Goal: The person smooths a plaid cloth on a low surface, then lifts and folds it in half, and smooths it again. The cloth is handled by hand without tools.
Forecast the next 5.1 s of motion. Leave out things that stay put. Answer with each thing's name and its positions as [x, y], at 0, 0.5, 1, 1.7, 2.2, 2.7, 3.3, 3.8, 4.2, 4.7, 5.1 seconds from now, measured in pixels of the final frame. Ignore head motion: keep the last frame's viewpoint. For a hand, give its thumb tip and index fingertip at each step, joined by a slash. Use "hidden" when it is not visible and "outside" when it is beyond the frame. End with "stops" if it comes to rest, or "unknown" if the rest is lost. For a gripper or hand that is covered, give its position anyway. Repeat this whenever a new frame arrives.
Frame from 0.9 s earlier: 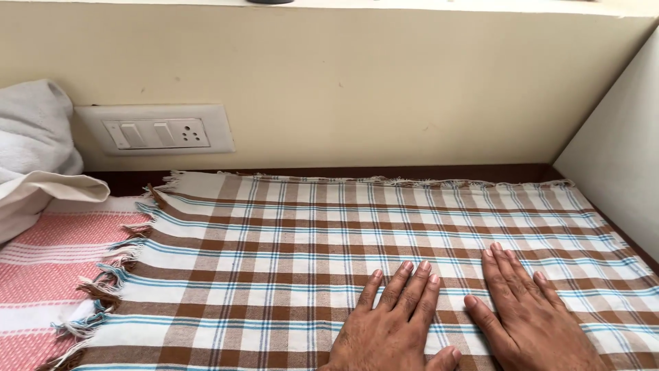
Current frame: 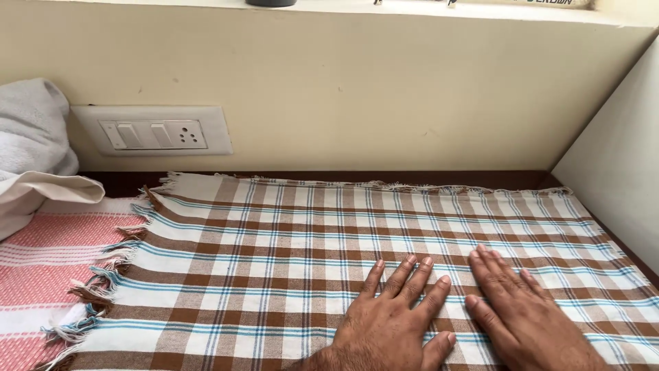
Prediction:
brown, white and blue plaid cloth: [342, 273] [351, 273] [354, 277] [352, 269] [351, 268] [355, 268] [359, 265] [364, 263] [353, 263] [353, 253] [354, 252]
left hand: [451, 336]/[440, 279] [407, 283]/[390, 240] [508, 271]/[504, 232] [490, 252]/[472, 218] [479, 243]/[458, 207] [460, 229]/[446, 200] [471, 234]/[461, 201] [490, 254]/[469, 212] [458, 225]/[441, 195] [532, 225]/[518, 193] [509, 210]/[485, 180]
right hand: [476, 303]/[475, 256] [499, 286]/[513, 253] [503, 278]/[500, 239] [547, 272]/[548, 235] [570, 255]/[586, 235] [533, 262]/[532, 228] [547, 242]/[570, 217] [510, 233]/[502, 205] [534, 223]/[541, 201] [530, 216]/[532, 193] [551, 211]/[565, 195]

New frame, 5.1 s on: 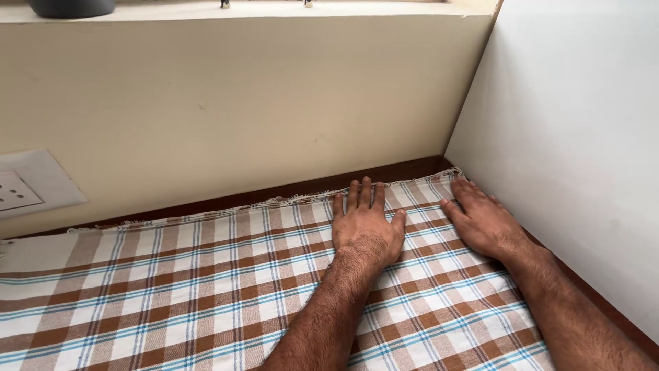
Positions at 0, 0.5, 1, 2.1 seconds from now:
left hand: [403, 212]/[380, 184] [446, 244]/[435, 210] [432, 235]/[415, 205] outside/[581, 324]
right hand: [445, 202]/[457, 183] [453, 225]/[450, 211] [477, 239]/[467, 210] [536, 274]/[505, 239]

